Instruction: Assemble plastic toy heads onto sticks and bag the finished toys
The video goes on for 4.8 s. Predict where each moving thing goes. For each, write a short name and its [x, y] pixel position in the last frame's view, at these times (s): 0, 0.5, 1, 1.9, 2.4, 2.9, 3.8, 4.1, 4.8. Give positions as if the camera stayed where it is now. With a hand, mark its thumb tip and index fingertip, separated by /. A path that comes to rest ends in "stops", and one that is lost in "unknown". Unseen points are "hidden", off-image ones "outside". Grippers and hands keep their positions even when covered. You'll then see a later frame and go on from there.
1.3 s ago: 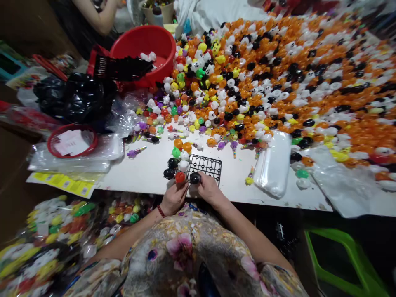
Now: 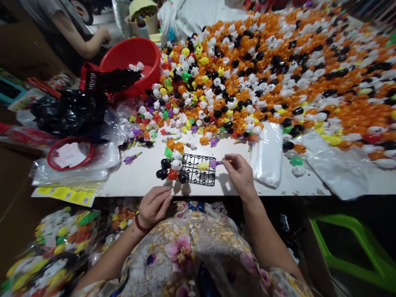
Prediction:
black toy head on stick: hidden hidden hidden [201, 154] [193, 164] hidden hidden hidden hidden
white toy head on dark stick: hidden hidden hidden hidden hidden hidden [231, 144] [216, 153] [195, 161]
left hand: [169, 196]/[174, 193] [186, 183]/[190, 162] [189, 179]/[192, 161] [189, 180]/[193, 161] [190, 180]/[193, 159] [191, 180]/[198, 165] [193, 180]/[196, 163] [192, 180]/[196, 162] [190, 177]/[196, 161]
right hand: [222, 160]/[223, 157] [185, 168]/[180, 167] [206, 144]/[206, 146] [200, 160]/[201, 161] [190, 171]/[186, 172] unknown

